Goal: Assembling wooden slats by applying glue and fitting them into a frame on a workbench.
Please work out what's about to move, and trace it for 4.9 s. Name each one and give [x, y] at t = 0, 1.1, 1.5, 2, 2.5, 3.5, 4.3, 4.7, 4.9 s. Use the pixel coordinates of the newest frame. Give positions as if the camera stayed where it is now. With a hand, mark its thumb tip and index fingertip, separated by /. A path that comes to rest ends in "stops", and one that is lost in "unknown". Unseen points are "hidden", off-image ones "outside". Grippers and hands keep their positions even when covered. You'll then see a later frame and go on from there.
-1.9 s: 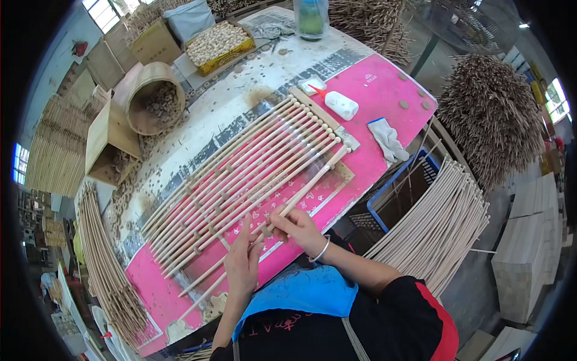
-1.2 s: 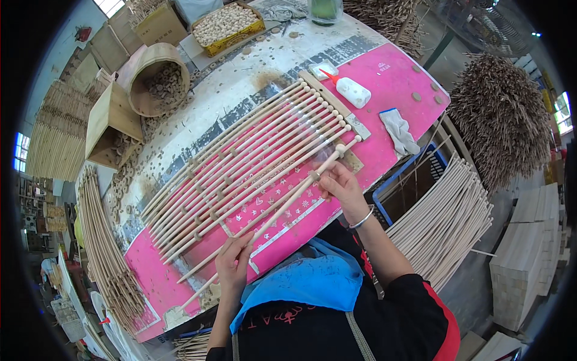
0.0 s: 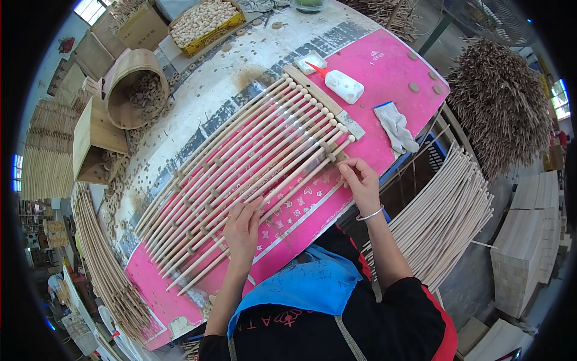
wooden rod with ball tip: [248, 197] [259, 212] [259, 213] [263, 220] [270, 223] [277, 228] [278, 224] stops
left hand: [258, 211]/[259, 200] [239, 239]/[241, 222] [213, 272]/[205, 257] [251, 242]/[247, 223] [255, 245]/[249, 222] [276, 235]/[278, 224] [278, 228]/[280, 215] [279, 226]/[281, 213] [278, 225]/[277, 210]
right hand: [341, 166]/[338, 166] [286, 189]/[275, 192] [299, 173]/[289, 181] [261, 216]/[255, 223] [290, 209]/[284, 196] [345, 181]/[350, 173] [339, 171]/[345, 168] stops

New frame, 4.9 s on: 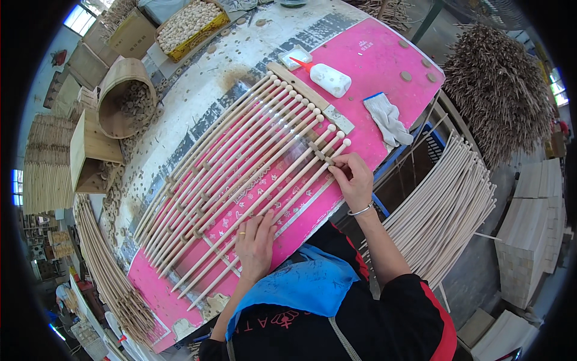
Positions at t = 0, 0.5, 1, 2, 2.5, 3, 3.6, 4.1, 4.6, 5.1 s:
wooden rod with ball tip: [239, 191] [239, 191] [228, 196] [246, 226] [245, 231] [245, 229] [245, 227] [242, 215] [248, 196] [241, 200]
left hand: [270, 225]/[268, 211] [224, 220]/[219, 206] [211, 222]/[209, 216] [237, 247]/[232, 238] [231, 256]/[227, 248] [232, 251]/[228, 242] [233, 247]/[230, 239] [236, 224]/[233, 216] [251, 197]/[247, 192] [228, 195]/[226, 181]
right hand: [333, 167]/[337, 162] [340, 167]/[343, 161] [320, 178]/[318, 170] [242, 233]/[236, 225] [287, 182]/[283, 174] [295, 182]/[287, 169] [296, 174]/[291, 172] [319, 163]/[314, 169] [326, 165]/[321, 168] [316, 173]/[310, 176]

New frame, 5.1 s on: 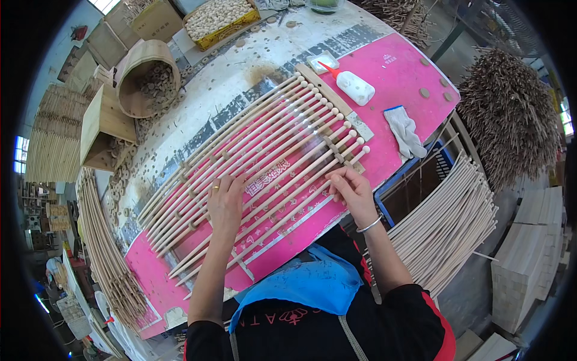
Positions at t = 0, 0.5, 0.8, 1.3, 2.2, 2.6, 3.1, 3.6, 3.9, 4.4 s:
wooden rod with ball tip: [246, 180] [241, 178] [241, 181] [243, 201] [258, 222] [255, 226] [255, 226] [258, 222] [259, 208] [259, 196]
left hand: [242, 188]/[243, 174] [241, 195]/[242, 183] [233, 199]/[237, 187] [208, 252]/[199, 233] [243, 242]/[229, 212] [238, 250]/[237, 232] [241, 246]/[242, 231] [246, 236]/[249, 222] [253, 214]/[257, 202] [259, 199]/[262, 186]
right hand: [334, 175]/[327, 177] [282, 183]/[274, 177] [278, 190]/[270, 184] [282, 160]/[272, 170] [262, 216]/[253, 207] [297, 180]/[291, 171] [309, 179]/[304, 172] [318, 174]/[318, 175] [334, 151]/[337, 160] [353, 151]/[348, 156]

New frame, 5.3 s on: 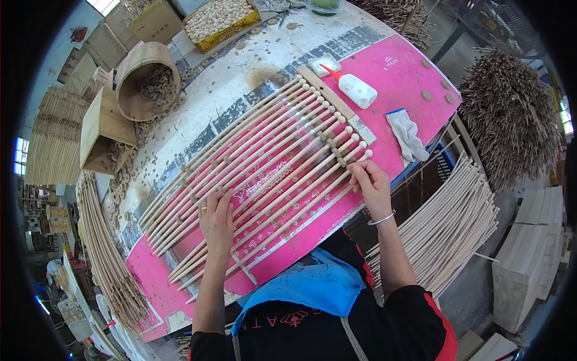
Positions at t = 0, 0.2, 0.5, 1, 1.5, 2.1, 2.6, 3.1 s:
wooden rod with ball tip: [243, 178] [242, 178] [237, 176] [256, 202] [254, 220] [249, 225] [248, 224] [246, 214]
left hand: [230, 205]/[230, 191] [229, 202]/[229, 189] [217, 200]/[217, 191] [215, 255]/[206, 240] [243, 244]/[238, 237] [234, 248]/[231, 243] [236, 244]/[232, 238] [239, 225]/[235, 220]
right hand: [355, 167]/[347, 168] [351, 168]/[344, 169] [336, 172]/[330, 173] [283, 176]/[274, 186] [245, 236]/[240, 229] [294, 189]/[289, 180] [302, 187]/[299, 177] [311, 166]/[311, 166]

